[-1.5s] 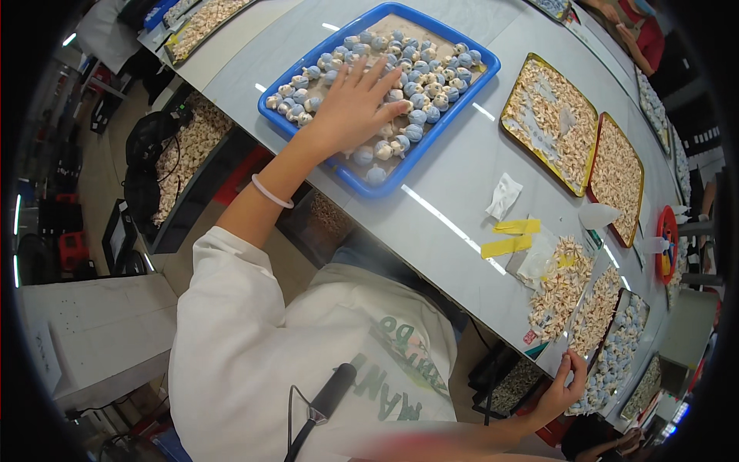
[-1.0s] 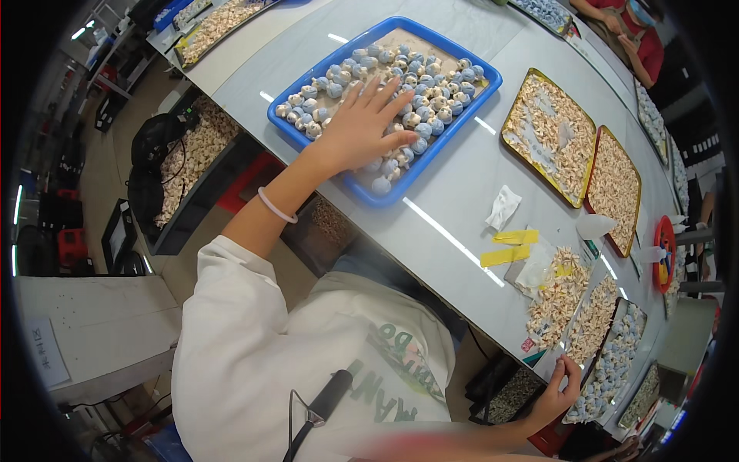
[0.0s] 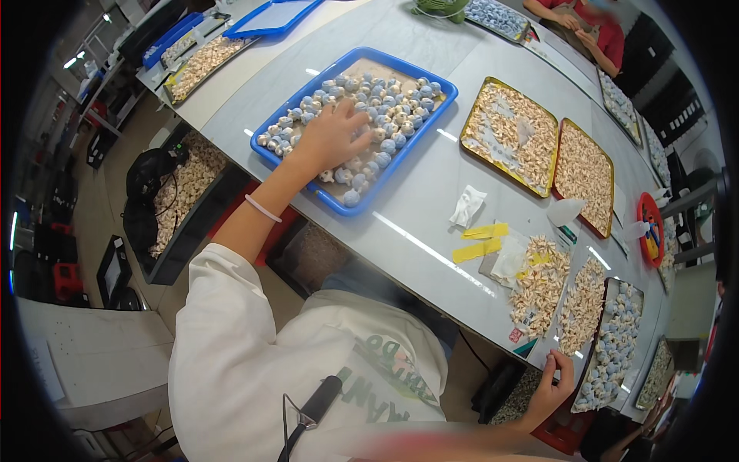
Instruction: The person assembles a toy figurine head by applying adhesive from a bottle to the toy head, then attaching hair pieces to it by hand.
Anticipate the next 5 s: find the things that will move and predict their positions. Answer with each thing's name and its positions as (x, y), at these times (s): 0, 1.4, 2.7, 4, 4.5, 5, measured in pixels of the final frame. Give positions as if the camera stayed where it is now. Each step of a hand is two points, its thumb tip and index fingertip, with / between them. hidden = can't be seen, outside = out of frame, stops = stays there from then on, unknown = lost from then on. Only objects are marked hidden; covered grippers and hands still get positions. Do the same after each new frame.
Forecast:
blue-haired toy head: hidden (364, 129) (474, 277) (476, 266) (476, 271) (476, 260)
small pointed cream piece: hidden hidden (558, 313) (522, 266) (523, 275) (494, 280)
left hand: (366, 133)/(363, 121) (370, 140)/(369, 125) (469, 293)/(477, 272) (475, 283)/(477, 259) (470, 290)/(482, 262) (474, 259)/(476, 251)
right hand: (555, 359)/(555, 355) (561, 339)/(565, 332) (561, 317)/(560, 307) (528, 269)/(535, 259) (532, 275)/(534, 264) (488, 283)/(505, 276)

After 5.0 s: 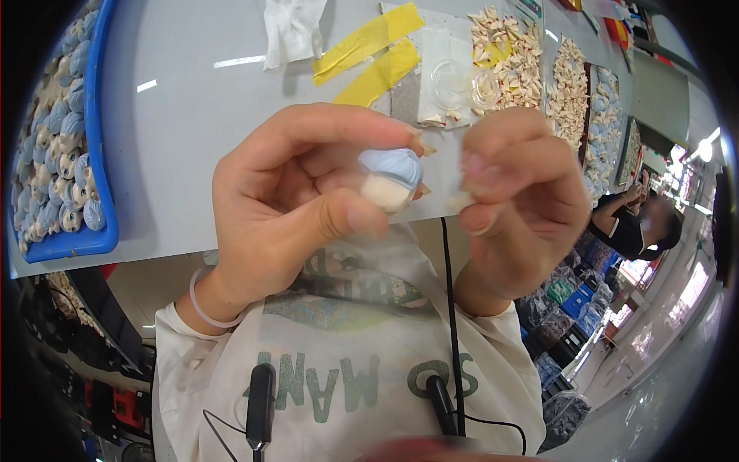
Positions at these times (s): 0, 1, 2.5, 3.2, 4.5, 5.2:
blue-haired toy head: (390, 178) (400, 180) (431, 195) (402, 206) (403, 215) (410, 211)
small pointed cream piece: (460, 201) (426, 186) hidden hidden hidden hidden
small pointed cream piece: hidden hidden hidden (492, 99) (424, 217) (434, 208)
left hand: (392, 232)/(375, 119) (413, 226)/(379, 133) (432, 225)/(458, 174) (417, 251)/(426, 191) (411, 256)/(405, 179) (424, 255)/(420, 172)
right hand: (445, 216)/(483, 181) (553, 141)/(561, 123) (594, 156)/(598, 150) (512, 97)/(521, 82) (409, 224)/(451, 205) (465, 219)/(481, 184)

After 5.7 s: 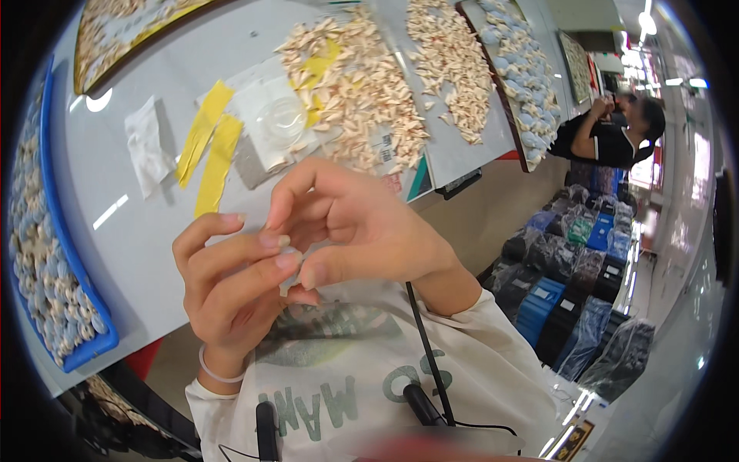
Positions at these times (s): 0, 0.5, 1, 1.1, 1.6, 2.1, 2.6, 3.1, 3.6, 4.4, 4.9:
blue-haired toy head: (289, 261) (523, 109) hidden hidden hidden hidden hidden hidden hidden hidden hidden
blue-haired toy head: hidden hidden hidden hidden hidden (75, 307) (113, 338) (242, 246) (235, 246) (242, 247) (242, 247)
small pointed cream piece: hidden hidden hidden hidden hidden hidden hidden (446, 118) (391, 98) (300, 105) (263, 256)
left hand: (317, 295)/(288, 261) (297, 282)/(254, 245) (68, 310)/(50, 291) (71, 293)/(54, 268) (74, 295)/(61, 278) (78, 307)/(66, 299) (127, 367)/(102, 331) (250, 268)/(243, 219) (253, 281)/(236, 214) (264, 304)/(242, 225) (264, 278)/(226, 218)
right hand: (308, 286)/(280, 216) (522, 107)/(524, 96) (474, 104)/(477, 83) (481, 103)/(487, 92) (489, 89)/(491, 80) (492, 86)/(492, 74) (509, 88)/(508, 83) (488, 121)/(482, 118) (399, 100)/(401, 81) (312, 99)/(304, 78) (256, 271)/(281, 227)

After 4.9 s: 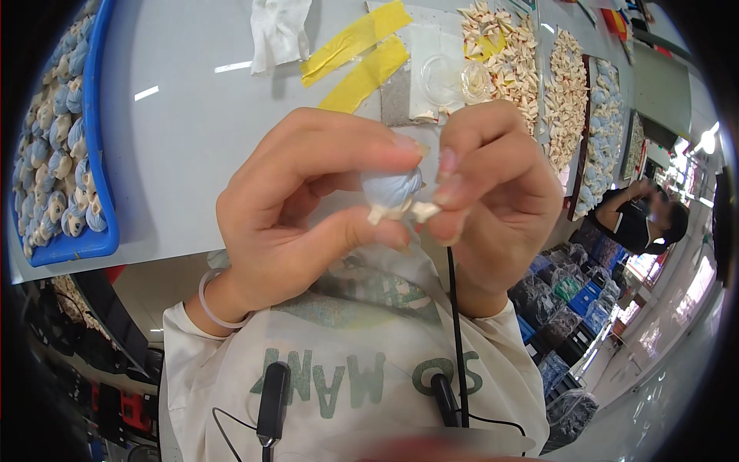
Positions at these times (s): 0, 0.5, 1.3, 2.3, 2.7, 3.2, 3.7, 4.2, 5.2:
blue-haired toy head: (391, 191) (390, 217) (395, 189) (372, 188) (377, 184) (385, 191) (387, 196) (394, 212) (592, 178)
small pointed cream piece: (425, 211) (412, 211) (416, 193) (363, 207) (351, 173) hidden hidden hidden hidden
small pointed cream piece: hidden hidden hidden (542, 105) (482, 78) (471, 87) (420, 203) (422, 205) hidden
left hand: (402, 235)/(384, 148) (375, 212)/(405, 180) (407, 227)/(397, 159) (405, 233)/(393, 156) (410, 228)/(398, 160) (407, 267)/(396, 167) (399, 259)/(376, 148) (404, 270)/(391, 176) (396, 212)/(405, 185)
right hand: (419, 227)/(452, 189) (399, 222)/(441, 205) (514, 96)/(521, 87) (553, 107)/(562, 93) (505, 80)/(508, 68) (495, 87)/(493, 70) (416, 212)/(447, 178) (425, 197)/(449, 187) (589, 178)/(591, 165)

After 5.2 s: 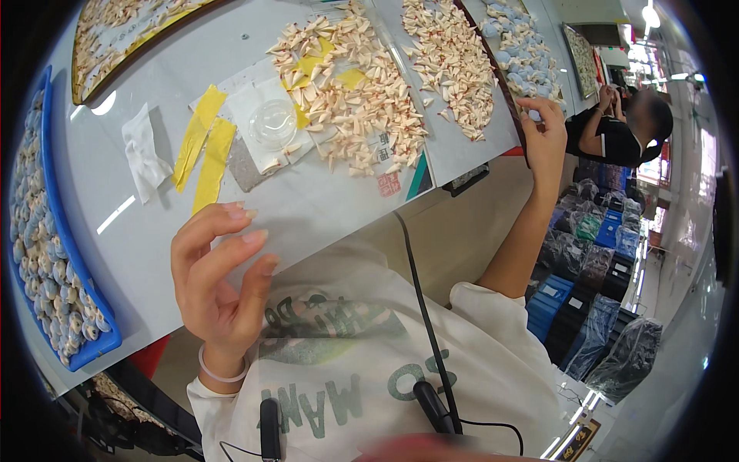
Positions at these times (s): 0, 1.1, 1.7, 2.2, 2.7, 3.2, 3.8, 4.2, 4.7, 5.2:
blue-haired toy head: hidden hidden (59, 303) (208, 271) (239, 242) (242, 238) (260, 257) (253, 237) stops
small pointed cream piece: hidden hidden hidden (318, 85) (302, 111) (276, 238) (266, 253) (266, 239) stops
left hand: (277, 257)/(254, 239) (75, 284)/(64, 268) (67, 310)/(50, 293) (239, 306)/(203, 241) (255, 269)/(229, 215) (267, 270)/(237, 211) (279, 264)/(238, 228) (278, 261)/(237, 213) unknown
right hand: (530, 116)/(525, 102) (501, 78)/(502, 69) (507, 83)/(506, 70) (327, 76)/(323, 55) (317, 98)/(299, 84) (272, 235)/(274, 204) (269, 250)/(276, 238) (371, 78)/(362, 56) (352, 98)/(332, 82) (422, 63)/(417, 47)

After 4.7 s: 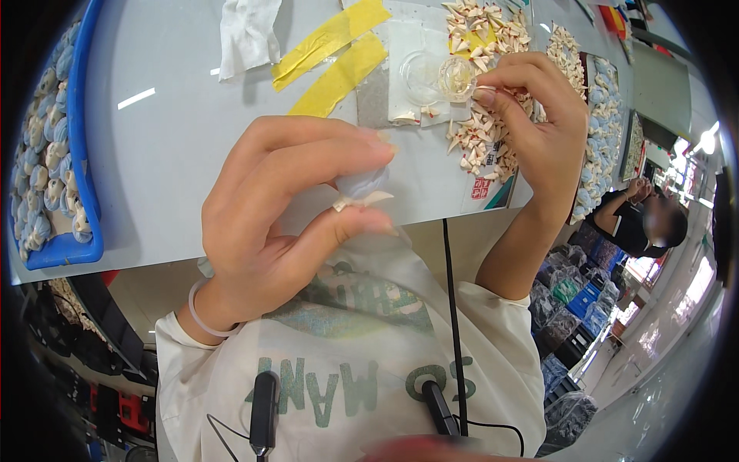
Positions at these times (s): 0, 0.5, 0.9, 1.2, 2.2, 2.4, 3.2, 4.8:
blue-haired toy head: (366, 189) (365, 190) (368, 197) (370, 200) (366, 205) (364, 203) (353, 203) (364, 238)
small pointed cream piece: (383, 198) (380, 199) (382, 208) (384, 211) (380, 217) (377, 215) (315, 190) hidden
small pointed cream piece: hidden (563, 104) (561, 116) (549, 130) (536, 162) (543, 146) (480, 87) (391, 226)
right hand: (494, 96)/(489, 72) (572, 109)/(579, 96) (563, 122)/(562, 109) (558, 140)/(552, 114) (540, 187)/(536, 148) (560, 157)/(540, 138) (506, 75)/(521, 64) (371, 237)/(416, 212)

